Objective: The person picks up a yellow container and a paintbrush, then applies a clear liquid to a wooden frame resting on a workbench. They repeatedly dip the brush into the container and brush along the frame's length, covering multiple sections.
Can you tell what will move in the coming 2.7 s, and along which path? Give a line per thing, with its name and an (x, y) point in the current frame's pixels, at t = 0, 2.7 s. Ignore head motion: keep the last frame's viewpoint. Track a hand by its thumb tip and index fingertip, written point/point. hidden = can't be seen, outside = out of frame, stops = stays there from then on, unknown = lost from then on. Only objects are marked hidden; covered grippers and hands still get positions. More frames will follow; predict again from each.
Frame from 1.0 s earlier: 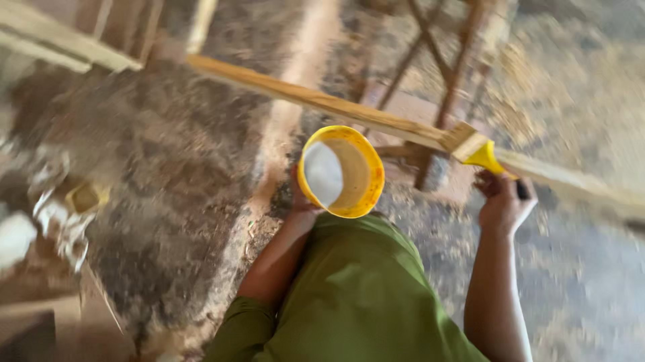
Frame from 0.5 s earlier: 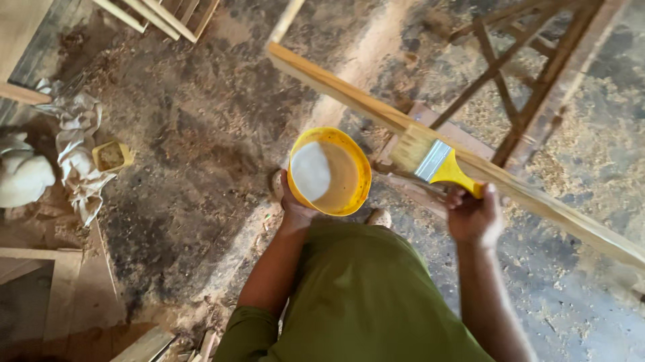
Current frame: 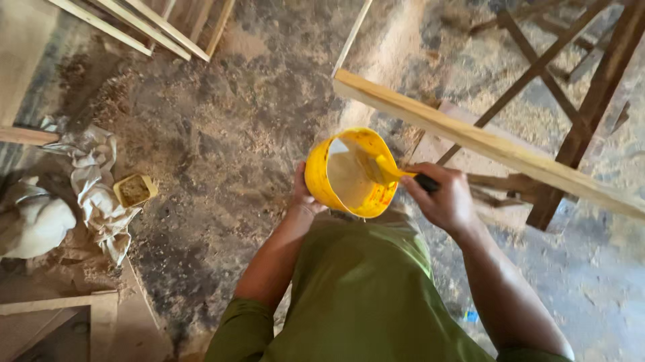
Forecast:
yellow-handled paintbrush: (388, 170) (434, 124)
right hand: (405, 180)/(408, 170) (423, 144)/(428, 137)

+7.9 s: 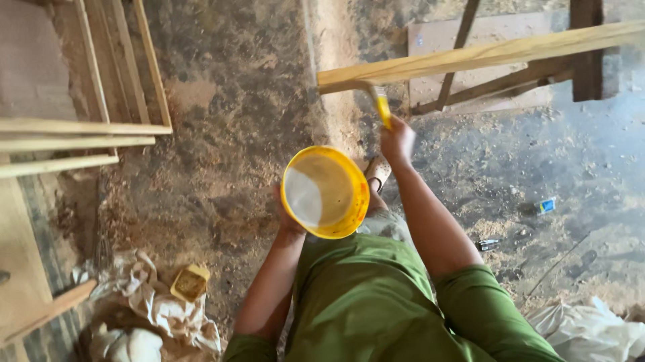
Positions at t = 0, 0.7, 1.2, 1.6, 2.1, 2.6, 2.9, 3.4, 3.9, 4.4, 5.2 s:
round yellow plastic container: hidden hidden (379, 183) (399, 186) (428, 195) (410, 212) (382, 203) (380, 195) (393, 182) (408, 158) (434, 125)
yellow-handled paintbrush: (382, 107) (415, 115) (453, 179) (465, 191) (488, 187) (451, 184) (433, 195) (404, 199) (434, 189) (465, 164) (638, 68)
right hand: (386, 129)/(387, 120) (417, 138)/(418, 129) (425, 188)/(426, 183) (435, 199)/(439, 204) (474, 199)/(474, 196) (445, 204)/(450, 195) (453, 215)/(447, 204) (419, 212)/(412, 204) (451, 209)/(450, 193) (479, 184)/(480, 169) (612, 88)/(619, 79)

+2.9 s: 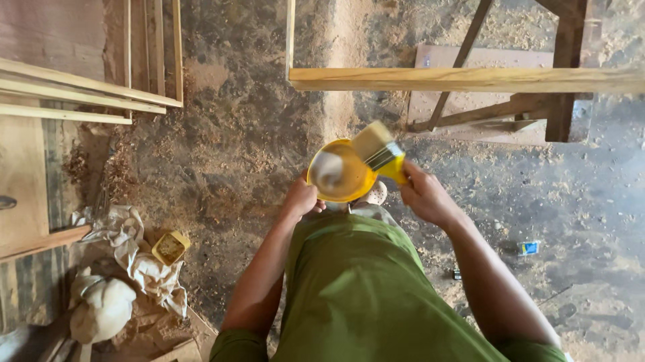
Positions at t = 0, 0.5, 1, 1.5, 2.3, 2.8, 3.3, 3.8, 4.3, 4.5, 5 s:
round yellow plastic container: (342, 172) (343, 164) (358, 155) (377, 136) (409, 111) (397, 108) (395, 110) (406, 112) (411, 113) (412, 111) (397, 102)
yellow-handled paintbrush: (388, 162) (361, 164) (392, 162) (426, 143) (599, 101) (491, 74) (474, 73) (592, 93) (557, 72) (628, 82) (547, 59)
left hand: (313, 190)/(320, 174) (310, 172)/(313, 156) (329, 164)/(334, 153) (347, 146)/(354, 133) (387, 130)/(395, 128) (379, 130)/(386, 131) (374, 129)/(382, 130) (383, 131)/(391, 129) (389, 128)/(396, 130) (391, 128)/(398, 127) (379, 125)/(388, 127)
right hand: (401, 184)/(399, 174) (372, 178)/(368, 171) (403, 183)/(406, 170) (434, 165)/(438, 150) (573, 114)/(581, 108) (495, 92)/(493, 91) (478, 87)/(472, 88) (558, 110)/(562, 103) (553, 99)/(546, 97) (584, 95)/(586, 89) (542, 79)/(541, 76)

